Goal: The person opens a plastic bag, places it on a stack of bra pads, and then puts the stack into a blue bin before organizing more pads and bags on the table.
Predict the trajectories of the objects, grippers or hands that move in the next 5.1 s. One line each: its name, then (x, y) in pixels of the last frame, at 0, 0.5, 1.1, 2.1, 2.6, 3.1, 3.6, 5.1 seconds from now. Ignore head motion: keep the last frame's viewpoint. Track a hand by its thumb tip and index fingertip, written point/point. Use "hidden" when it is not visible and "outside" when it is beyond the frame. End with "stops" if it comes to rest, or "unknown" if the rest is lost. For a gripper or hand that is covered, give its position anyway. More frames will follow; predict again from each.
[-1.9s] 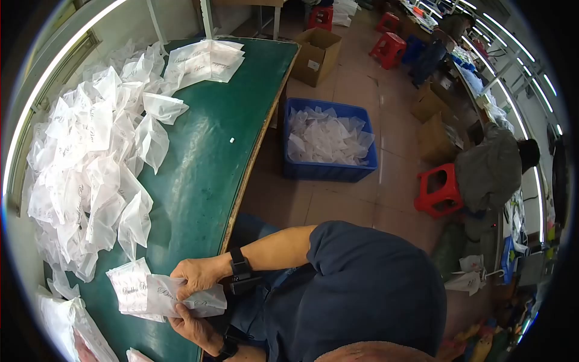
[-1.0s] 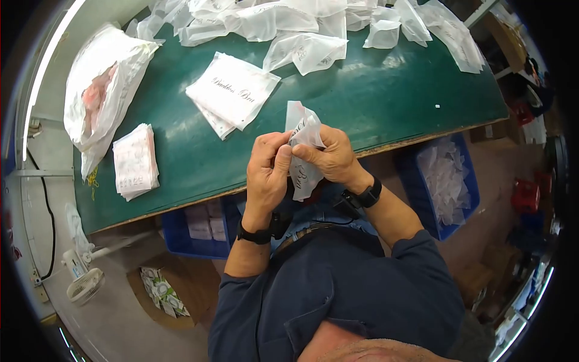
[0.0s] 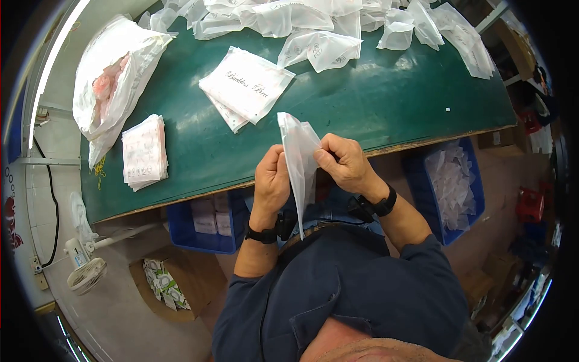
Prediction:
frosted printed zip bag: (248, 83) (248, 83) (248, 83) (248, 83) (248, 83) (240, 86) (252, 87) (292, 157)
left hand: (292, 154)/(296, 154) (263, 159)/(266, 163) (267, 159)/(267, 158) (242, 143)/(243, 143) (245, 137)/(239, 131) (247, 135)/(239, 129) (231, 137)/(228, 129) (280, 154)/(285, 150)
right hand: (313, 151)/(325, 160) (328, 148)/(341, 158) (334, 137)/(341, 140) (300, 75)/(298, 75) (285, 93)/(289, 83) (274, 86)/(286, 81) (273, 98)/(282, 101) (295, 149)/(290, 145)

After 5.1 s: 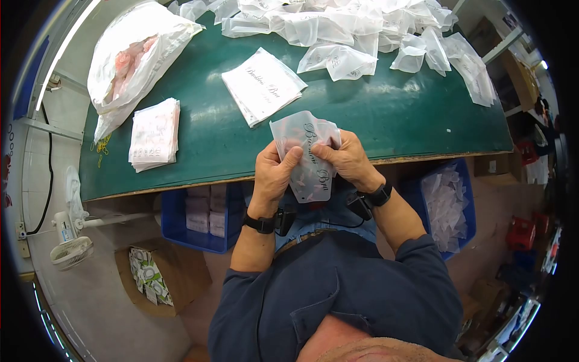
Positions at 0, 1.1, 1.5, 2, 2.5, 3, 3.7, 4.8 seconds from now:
frosted printed zip bag: (307, 154) (316, 163) (300, 160) (303, 160) (295, 173) (296, 168) (307, 148) hidden
left hand: (298, 148)/(302, 147) (308, 159)/(306, 154) (305, 162)/(306, 157) (283, 161)/(283, 154) (296, 162)/(298, 156) (264, 158)/(268, 160) (254, 136)/(256, 133) (278, 135)/(258, 118)
right hand: (313, 145)/(308, 141) (311, 157)/(320, 161) (310, 161)/(316, 166) (312, 159)/(324, 164) (306, 167)/(319, 170) (323, 164)/(331, 170) (326, 111)/(329, 115) (272, 74)/(286, 64)

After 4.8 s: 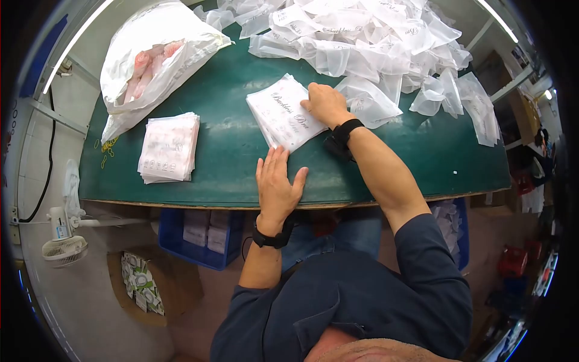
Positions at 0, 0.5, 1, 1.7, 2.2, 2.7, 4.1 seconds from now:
frosted printed zip bag: (286, 111) (291, 107) (320, 181) (319, 197) (321, 197) (326, 201) (316, 220)
left hand: (304, 171)/(285, 151) (292, 164)/(274, 148) (311, 183)/(312, 178) (310, 186)/(313, 183) (312, 186)/(313, 184) (317, 193)/(314, 185) (312, 206)/(310, 195)
right hand: (300, 105)/(315, 96) (308, 102)/(317, 102) (325, 172)/(323, 171) (321, 184)/(319, 185) (325, 186)/(321, 185) (324, 196)/(331, 193) (326, 205)/(330, 209)

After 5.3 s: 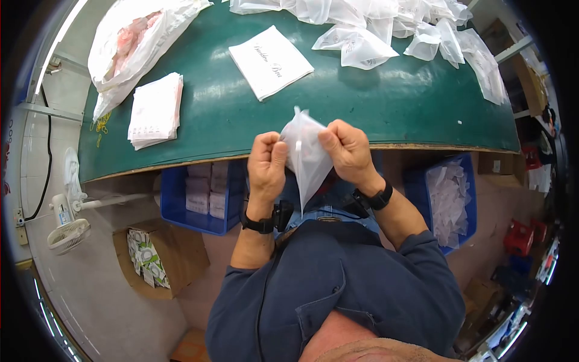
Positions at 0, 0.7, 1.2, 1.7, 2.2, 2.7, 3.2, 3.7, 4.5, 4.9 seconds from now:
frosted printed zip bag: (305, 154) (292, 130) (293, 132) (299, 135) (298, 134) (314, 147) (313, 148) (305, 131) (313, 151) (320, 166)
left hand: (280, 141)/(284, 144) (253, 137)/(263, 140) (259, 140)/(272, 150) (258, 136)/(274, 143) (270, 142)/(289, 137) (300, 161)/(308, 135) (310, 156)/(306, 143) (266, 149)/(262, 144) (281, 149)/(283, 149) (299, 155)/(292, 153)
right hand: (320, 133)/(326, 144) (323, 129)/(325, 136) (324, 132)/(322, 138) (312, 141)/(308, 139) (330, 132)/(313, 134) (322, 147)/(311, 137) (324, 149)/(314, 142) (367, 129)/(361, 141) (343, 112)/(345, 116) (327, 121)/(339, 109)

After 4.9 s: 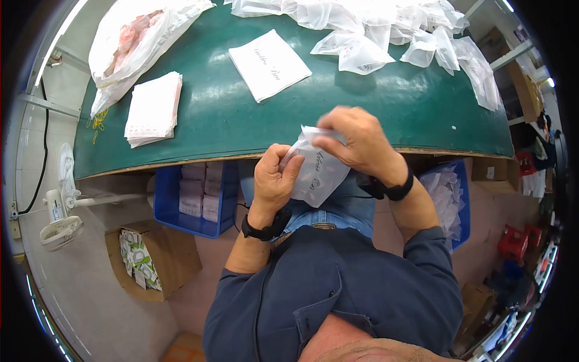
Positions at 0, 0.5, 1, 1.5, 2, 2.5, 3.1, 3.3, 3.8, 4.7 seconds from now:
frosted printed zip bag: (317, 166) (310, 139) (314, 154) (309, 142) (314, 55) (261, 65) (175, 100) (151, 104) (153, 108) (153, 108)
left hand: (295, 155)/(289, 154) (275, 149)/(275, 149) (298, 159)/(296, 158) (251, 133)/(254, 139) (248, 112)/(247, 115) (220, 111)/(224, 103) (140, 116)/(140, 107) (119, 112)/(122, 105) (210, 81)/(208, 73) (254, 58)/(245, 58)
right hand: (324, 121)/(337, 111) (344, 103)/(346, 108) (322, 105)/(334, 103) (329, 118)/(334, 121) (326, 27)/(332, 39) (267, 49)/(264, 53) (271, 92)/(268, 90) (272, 97)/(272, 96) (285, 68)/(296, 55) (290, 70)/(299, 58)

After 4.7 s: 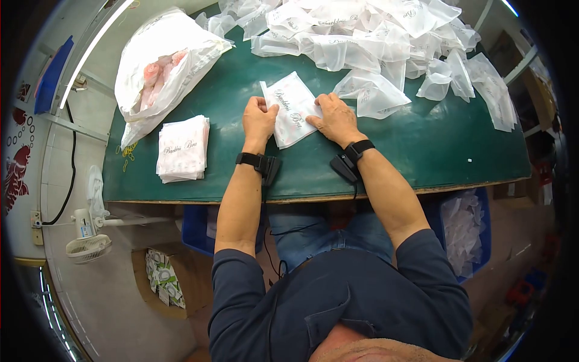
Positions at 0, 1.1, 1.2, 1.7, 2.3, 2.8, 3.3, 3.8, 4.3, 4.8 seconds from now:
frosted printed zip bag: (291, 109) (312, 157) (313, 160) (323, 162) (329, 182) (318, 197) (316, 193) (314, 223) (339, 220) (322, 216)
left hand: (277, 105)/(268, 104) (298, 148)/(300, 144) (301, 151)/(304, 147) (295, 157)/(284, 149) (325, 185)/(322, 176) (315, 192)/(314, 188) (293, 196)/(290, 192) (315, 208)/(317, 197) (320, 210)/(321, 203) (314, 208)/(317, 205)
right hand: (310, 118)/(319, 104) (322, 152)/(318, 152) (324, 153)/(320, 153) (335, 158)/(333, 159) (328, 186)/(327, 183) (321, 191)/(327, 194) (332, 184)/(340, 188) (318, 212)/(327, 210) (322, 207)/(328, 205) (326, 212)/(336, 211)

